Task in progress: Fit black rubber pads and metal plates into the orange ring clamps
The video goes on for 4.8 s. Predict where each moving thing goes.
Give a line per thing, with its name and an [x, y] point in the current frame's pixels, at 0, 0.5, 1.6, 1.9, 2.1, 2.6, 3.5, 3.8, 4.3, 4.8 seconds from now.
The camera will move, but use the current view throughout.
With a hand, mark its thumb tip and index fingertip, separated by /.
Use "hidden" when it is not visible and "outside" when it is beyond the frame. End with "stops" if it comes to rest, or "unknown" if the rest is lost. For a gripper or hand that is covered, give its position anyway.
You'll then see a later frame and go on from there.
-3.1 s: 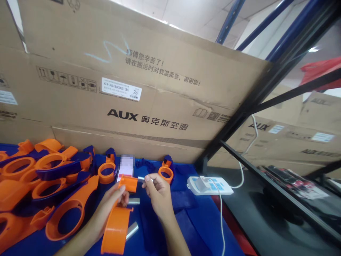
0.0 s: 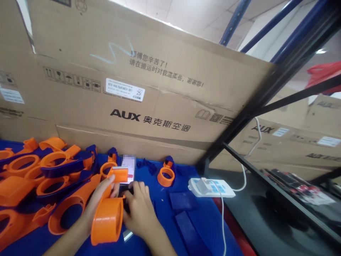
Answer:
orange ring clamp: [109, 208] [113, 211] [119, 212] [118, 215] [119, 216] [116, 219] stops
black rubber pad: [126, 192] [127, 191] [143, 176] [132, 181] [132, 181] [127, 184] [123, 183] stops
left hand: [116, 176]/[113, 195] [121, 177]/[116, 198] [125, 181]/[122, 192] [129, 186]/[129, 188] [129, 187]/[130, 186] [127, 182]/[125, 196] [123, 181]/[121, 197] stops
right hand: [122, 205]/[122, 197] [124, 204]/[121, 195] [147, 182]/[145, 174] [140, 186]/[136, 177] [140, 186]/[136, 176] [135, 191]/[131, 176] [144, 185]/[144, 174] [146, 183]/[144, 177] [150, 186]/[145, 177] [148, 185]/[145, 181]

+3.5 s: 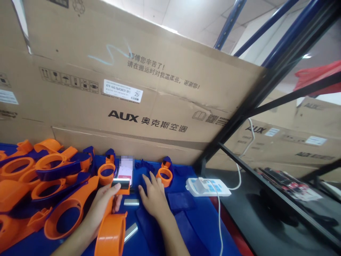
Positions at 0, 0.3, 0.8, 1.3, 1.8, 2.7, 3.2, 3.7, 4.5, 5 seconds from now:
orange ring clamp: [111, 222] [112, 222] [112, 221] [112, 220] [113, 222] [115, 220] [114, 218] [113, 222] [115, 224] [118, 222]
small blue end cap: hidden hidden hidden hidden [139, 184] [141, 188] [139, 183] [136, 188] [133, 192] [134, 193]
left hand: [121, 182]/[120, 198] [121, 182]/[120, 199] [121, 182]/[119, 199] [121, 181]/[120, 198] [122, 182]/[123, 194] [120, 183]/[125, 182] [119, 181]/[124, 183] [121, 183]/[125, 190] [125, 187]/[125, 194] [127, 190]/[127, 195]
right hand: [142, 186]/[143, 175] [144, 184]/[143, 178] [148, 187]/[143, 178] [147, 186]/[143, 182] [144, 179]/[140, 180] [136, 185]/[137, 172] [137, 185]/[137, 172] [133, 194]/[134, 177] [135, 199]/[131, 178] [135, 198]/[134, 173]

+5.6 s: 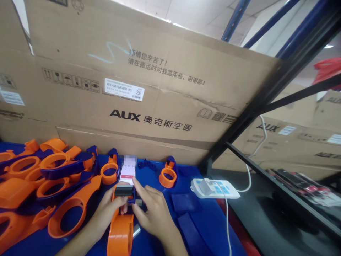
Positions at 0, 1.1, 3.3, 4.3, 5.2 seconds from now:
orange ring clamp: [120, 223] [123, 224] hidden [129, 221] [130, 212]
small blue end cap: [132, 196] [130, 198] hidden [125, 192] [122, 186]
blue plastic cover: hidden hidden [149, 218] [137, 194] [139, 194]
left hand: [127, 194]/[129, 191] [128, 197]/[130, 177] unknown
right hand: [137, 202]/[133, 177] [138, 197]/[140, 171] [151, 205]/[153, 202] [140, 195]/[139, 191] [137, 200]/[138, 187]

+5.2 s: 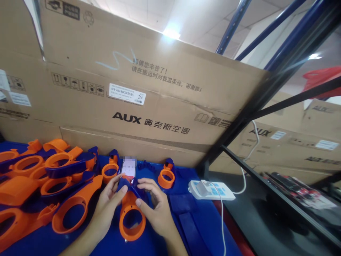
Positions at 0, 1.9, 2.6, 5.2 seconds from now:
orange ring clamp: [131, 210] [121, 185] [120, 185] [0, 164]
small blue end cap: [123, 185] hidden hidden [31, 143]
blue plastic cover: [140, 192] [130, 199] [130, 199] hidden
left hand: [125, 184]/[123, 174] [124, 187]/[116, 176] [123, 187]/[116, 176] [20, 158]/[24, 151]
right hand: [138, 198]/[138, 185] [130, 207]/[131, 187] [130, 207]/[131, 187] [154, 185]/[148, 182]

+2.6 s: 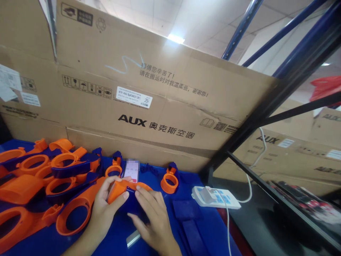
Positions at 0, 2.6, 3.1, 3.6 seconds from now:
orange ring clamp: [125, 189] [9, 163] [14, 165] [14, 165]
orange ring clamp: [27, 222] [27, 222] [49, 232] [71, 242]
left hand: [127, 190]/[120, 179] [27, 157]/[31, 151] unknown
right hand: [133, 212]/[135, 191] [158, 189]/[152, 187] [156, 193]/[149, 190] [134, 211]/[127, 203]

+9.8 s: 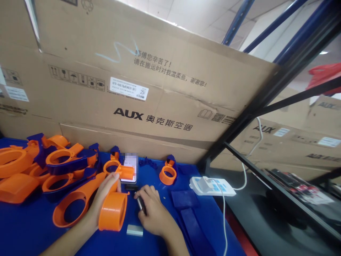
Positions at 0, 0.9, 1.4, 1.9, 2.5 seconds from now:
right hand: [146, 213]/[134, 200] [150, 187]/[153, 185] [153, 184]/[153, 181] [154, 184]/[153, 183] [152, 187]/[150, 186]

